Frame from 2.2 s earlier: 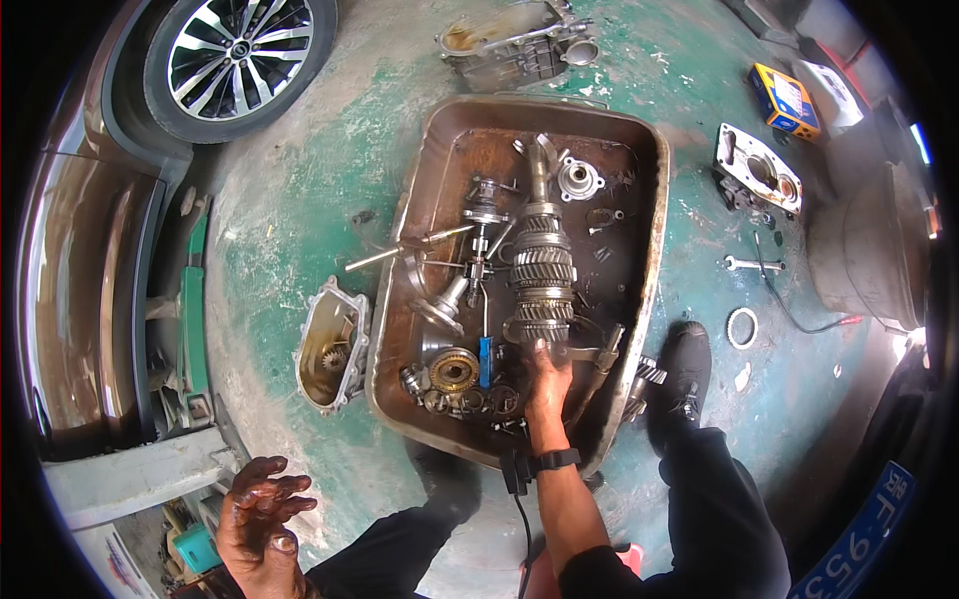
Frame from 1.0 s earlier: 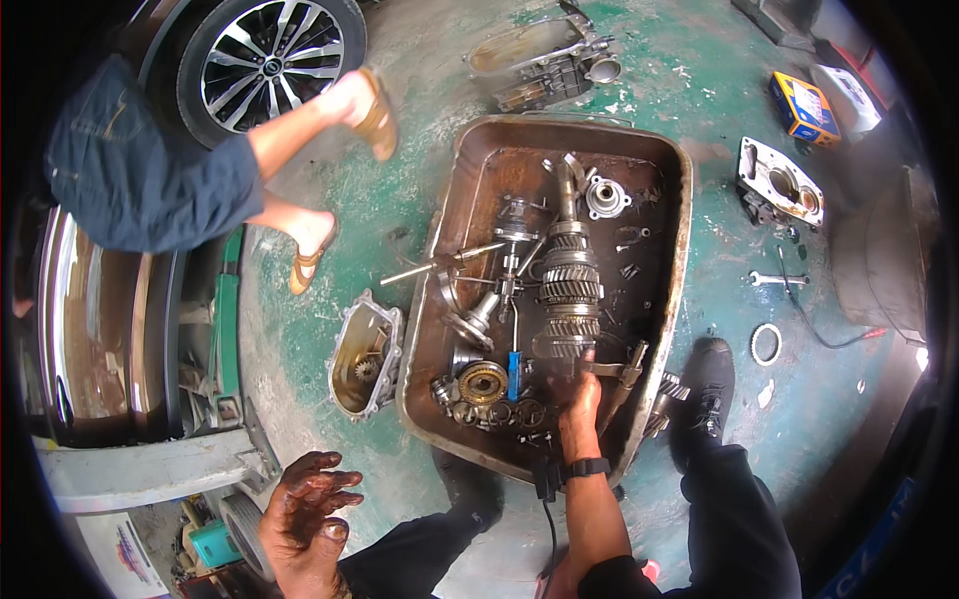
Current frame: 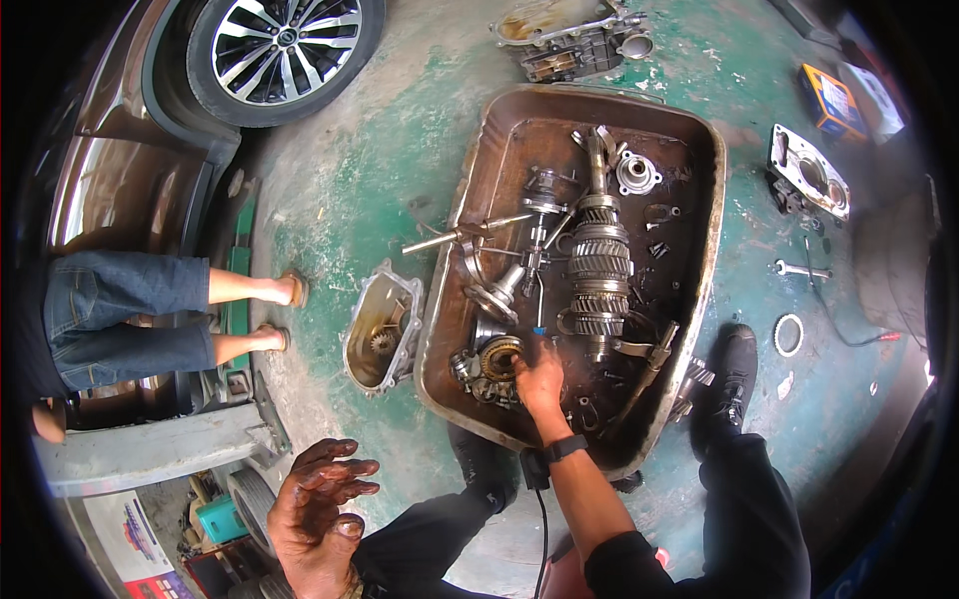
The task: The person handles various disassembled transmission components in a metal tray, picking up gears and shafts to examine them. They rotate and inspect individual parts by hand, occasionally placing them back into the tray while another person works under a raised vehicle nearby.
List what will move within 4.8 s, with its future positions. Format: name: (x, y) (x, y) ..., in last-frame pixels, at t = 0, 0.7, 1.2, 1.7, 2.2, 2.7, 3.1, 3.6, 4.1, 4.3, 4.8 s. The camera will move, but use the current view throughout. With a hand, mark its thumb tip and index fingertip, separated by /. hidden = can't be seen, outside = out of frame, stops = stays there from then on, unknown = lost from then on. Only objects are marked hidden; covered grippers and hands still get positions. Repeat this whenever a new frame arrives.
round steel synchronizer hub with brass ring: (502, 358) (512, 362) (560, 380) (598, 378) (604, 376) hidden hidden hidden hidden hidden (597, 365)
left hand: (353, 522)/(335, 459) (369, 534)/(347, 463) (377, 527)/(345, 455) (377, 518)/(351, 451) (384, 520)/(358, 450) (445, 504)/(427, 445) (451, 506)/(453, 473) (458, 501)/(448, 470) (470, 501)/(457, 466) (468, 505)/(454, 469) (417, 519)/(387, 454)
right hand: (517, 359)/(540, 338) (516, 373)/(535, 363) (556, 394)/(563, 390) (596, 379)/(598, 381) (601, 364)/(597, 370) (619, 346)/(604, 344) (609, 353)/(594, 351) (606, 361)/(588, 354) (613, 366)/(598, 357) (606, 363)/(594, 355) (589, 370)/(594, 363)

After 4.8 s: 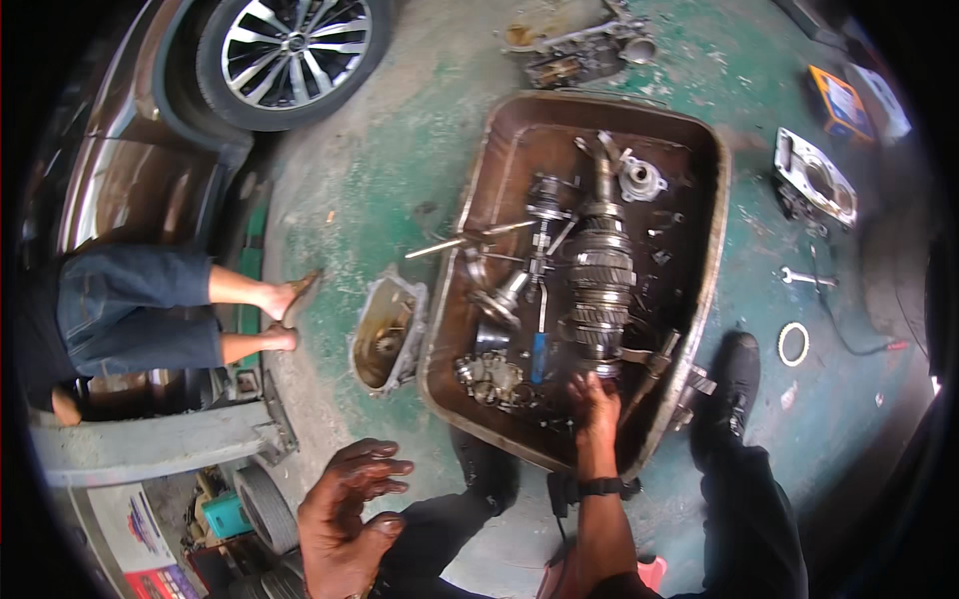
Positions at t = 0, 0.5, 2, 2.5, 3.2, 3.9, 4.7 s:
round steel synchronizer hub with brass ring: (596, 371) (587, 372) (594, 372) (572, 397) (458, 500) (450, 498) (446, 497)
left hand: (403, 514)/(380, 452) (391, 506)/(375, 457) (390, 508)/(372, 458) (385, 491)/(366, 453) (410, 500)/(411, 444) (443, 508)/(431, 468) (400, 476)/(408, 452)
right hand: (591, 376)/(597, 369) (576, 370)/(591, 362) (622, 367)/(605, 354) (592, 401)/(575, 385) (468, 528)/(453, 494) (449, 511)/(460, 483) (510, 470)/(477, 478)

